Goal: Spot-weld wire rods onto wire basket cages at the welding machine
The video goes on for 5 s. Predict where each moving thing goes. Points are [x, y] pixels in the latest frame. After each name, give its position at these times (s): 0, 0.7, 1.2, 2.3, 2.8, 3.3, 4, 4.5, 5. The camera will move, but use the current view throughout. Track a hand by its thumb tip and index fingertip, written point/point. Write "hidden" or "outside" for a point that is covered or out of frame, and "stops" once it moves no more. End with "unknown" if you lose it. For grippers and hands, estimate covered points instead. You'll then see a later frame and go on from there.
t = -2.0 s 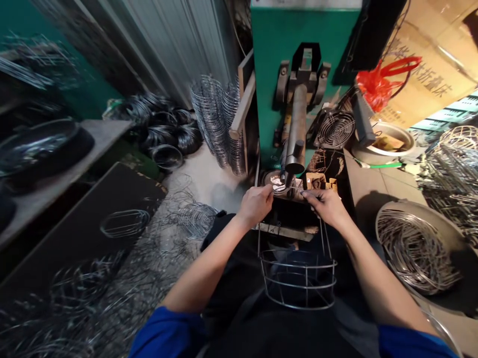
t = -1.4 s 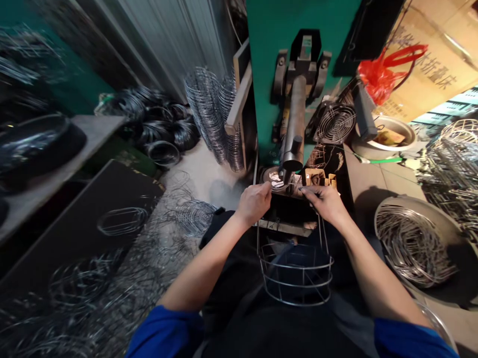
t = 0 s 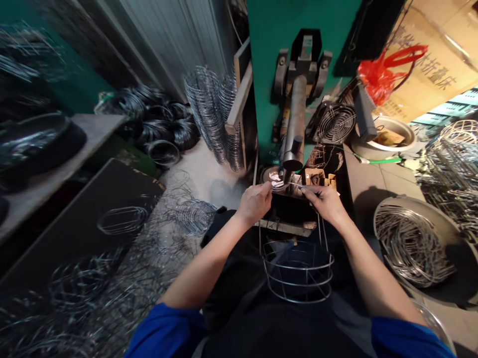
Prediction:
wire basket cage: [296, 252] [296, 252] [295, 250] [293, 236] [289, 237] [284, 220] [270, 205] [267, 203] [266, 201]
left hand: [270, 189]/[270, 195] [270, 189]/[271, 193] [263, 199]/[263, 203] [275, 257]/[277, 248] [270, 255]/[278, 244] [265, 241]/[255, 222] [265, 231]/[250, 222] [265, 227]/[250, 219] [264, 223]/[249, 216]
right hand: [303, 189]/[298, 189] [311, 194]/[305, 200] [310, 194]/[307, 201] [393, 289]/[396, 292] unknown

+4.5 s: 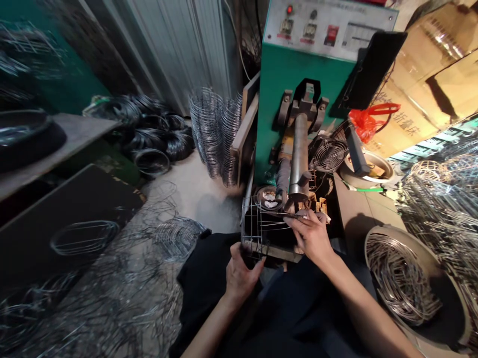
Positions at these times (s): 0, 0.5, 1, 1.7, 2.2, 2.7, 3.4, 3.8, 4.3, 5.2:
wire basket cage: [266, 231] [265, 229] [263, 215] [284, 299] [271, 287] [262, 275] [265, 241] [261, 229] [261, 217] [261, 219]
left hand: [262, 257]/[245, 248] [261, 253]/[245, 244] [258, 241]/[243, 228] [267, 333]/[263, 288] [268, 330]/[255, 285] [260, 276]/[248, 257] [255, 244]/[248, 229] [253, 232]/[245, 218] [252, 224]/[242, 209] [254, 217]/[246, 205]
right hand: [293, 224]/[283, 220] [290, 219]/[284, 217] [296, 211]/[295, 212] unknown

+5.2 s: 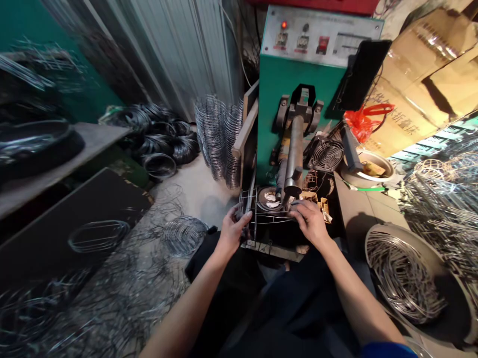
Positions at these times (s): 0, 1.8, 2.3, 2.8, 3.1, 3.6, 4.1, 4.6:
wire basket cage: hidden hidden hidden [269, 238] [272, 235] [262, 229] [268, 220] [269, 214]
bent wire rod: hidden hidden hidden [466, 275] [391, 231] [300, 230] [289, 224] [289, 218]
right hand: [292, 211]/[290, 213] [411, 290]/[413, 289] [400, 279]/[400, 280] [468, 273]/[457, 270] [399, 239]/[388, 242] [313, 230]/[325, 246] [302, 221]/[316, 233] [300, 215]/[313, 225]

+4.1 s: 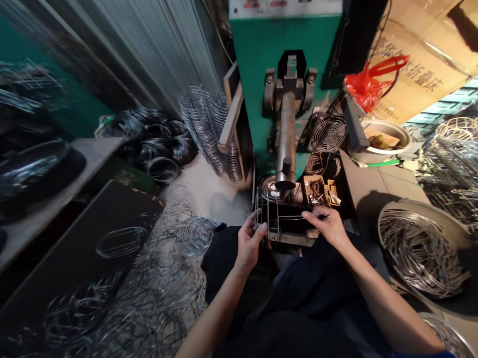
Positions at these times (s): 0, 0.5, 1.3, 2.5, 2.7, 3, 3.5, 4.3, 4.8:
wire basket cage: [267, 216] [268, 208] [270, 202] [283, 208] [275, 213] [269, 218] [269, 221] [272, 213] [271, 209]
bent wire rod: [290, 217] [289, 211] [292, 201] hidden hidden hidden hidden hidden hidden
bent wire rod: hidden hidden hidden hidden [447, 226] [350, 207] [299, 224] [301, 215] [300, 211]
left hand: [266, 224]/[259, 209] [267, 217]/[260, 203] [270, 206]/[263, 193] [284, 207]/[276, 201] [277, 219]/[265, 206] [265, 233]/[257, 218] [264, 231]/[259, 217] [268, 222]/[261, 208] [269, 218]/[264, 206]
right hand: [303, 213]/[320, 224] [300, 206]/[316, 215] [302, 196]/[317, 207] [440, 243]/[442, 246] [455, 219]/[441, 224] [359, 207]/[358, 219] [322, 209]/[332, 222] [323, 202]/[329, 211] [323, 199]/[327, 208]

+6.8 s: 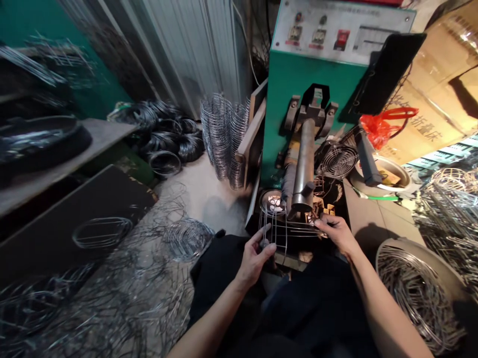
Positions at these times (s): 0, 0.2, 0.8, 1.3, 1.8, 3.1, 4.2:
wire basket cage: [281, 233] [281, 232] [283, 230] [281, 231] [281, 224] [283, 314] [291, 304]
left hand: [275, 246]/[268, 223] [276, 244]/[270, 223] [278, 241]/[273, 222] [276, 241]/[270, 223] [278, 230]/[272, 212] [268, 258]/[272, 245] [275, 225]/[279, 221]
right hand: [315, 221]/[326, 232] [315, 220]/[327, 231] [316, 217]/[329, 228] [316, 228]/[324, 242] [311, 219]/[321, 231] [289, 259]/[289, 252] [308, 233]/[302, 236]

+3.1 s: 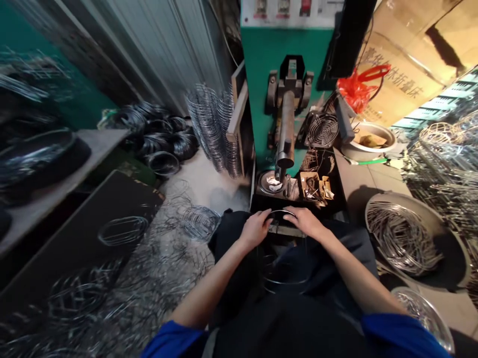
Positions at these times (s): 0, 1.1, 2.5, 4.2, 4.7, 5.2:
wire basket cage: [284, 257] [288, 246] [289, 247] hidden hidden hidden
left hand: [267, 219]/[269, 210] [268, 191]/[272, 188] [267, 189]/[271, 189] unknown
right hand: [285, 217]/[285, 213] [296, 192]/[293, 197] [294, 189]/[291, 192] [400, 311]/[403, 315] [408, 306]/[410, 310] [378, 232]/[372, 228]

